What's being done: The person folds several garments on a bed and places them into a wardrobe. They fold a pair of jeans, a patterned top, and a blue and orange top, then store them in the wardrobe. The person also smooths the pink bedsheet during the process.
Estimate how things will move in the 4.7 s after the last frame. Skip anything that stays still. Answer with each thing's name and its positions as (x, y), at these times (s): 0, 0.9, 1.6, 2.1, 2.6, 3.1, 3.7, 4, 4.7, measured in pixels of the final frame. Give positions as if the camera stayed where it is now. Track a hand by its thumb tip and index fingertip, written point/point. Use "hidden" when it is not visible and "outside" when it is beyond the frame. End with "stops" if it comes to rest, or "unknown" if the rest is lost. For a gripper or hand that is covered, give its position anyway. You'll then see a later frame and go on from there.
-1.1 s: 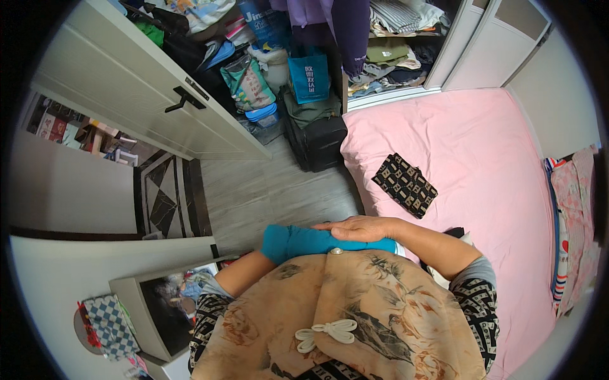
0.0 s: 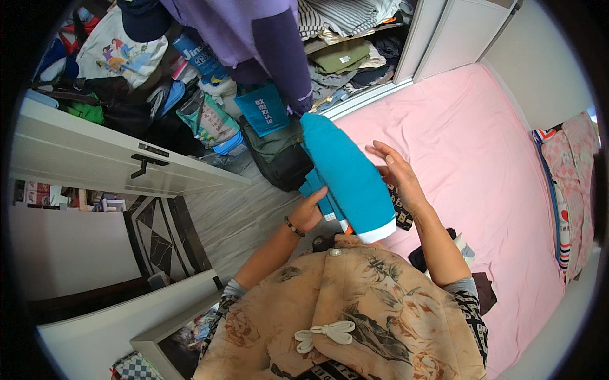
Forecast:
blue and orange top: (346, 179) (376, 128) (348, 120) (362, 108) (367, 107) (356, 111) (347, 107) (361, 121) (323, 86)
left hand: (323, 186)/(336, 176) (362, 146)/(367, 140) (328, 121)/(338, 120) (343, 121)/(357, 118) (339, 123)/(356, 118) (334, 123)/(350, 119) (331, 112)/(341, 114) (360, 133)/(348, 125) (327, 156)/(326, 138)
right hand: (386, 160)/(374, 147) (399, 136)/(397, 127) (401, 135)/(399, 130) (366, 122)/(388, 90) (362, 137)/(362, 127) (384, 130)/(386, 124) (422, 128)/(426, 122) (373, 141)/(373, 136) (325, 98)/(319, 85)

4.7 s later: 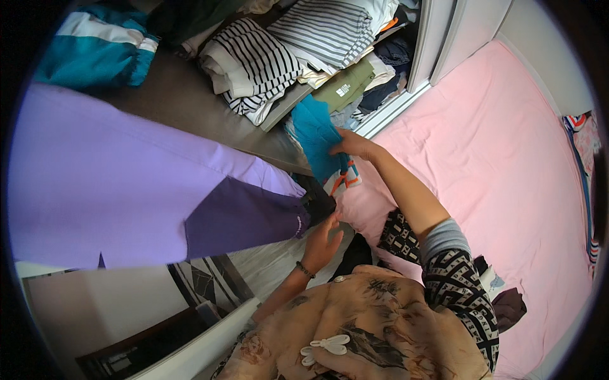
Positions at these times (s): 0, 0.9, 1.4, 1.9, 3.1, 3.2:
blue and orange top: (322, 142) (302, 134) (293, 139) (297, 131) stops
black and beige patterned top: (401, 237) (401, 237) (401, 237) (417, 238) (488, 294) (485, 297)
left hand: (341, 234)/(337, 211) (334, 252)/(333, 238) (331, 252)/(330, 241) (353, 253)/(354, 244) (470, 282)/(471, 278) (469, 284)/(469, 279)
right hand: (329, 153)/(319, 134) (292, 126)/(284, 110) (286, 129)/(285, 117) (443, 240)/(451, 239) (463, 313)/(466, 306) (462, 314)/(464, 308)

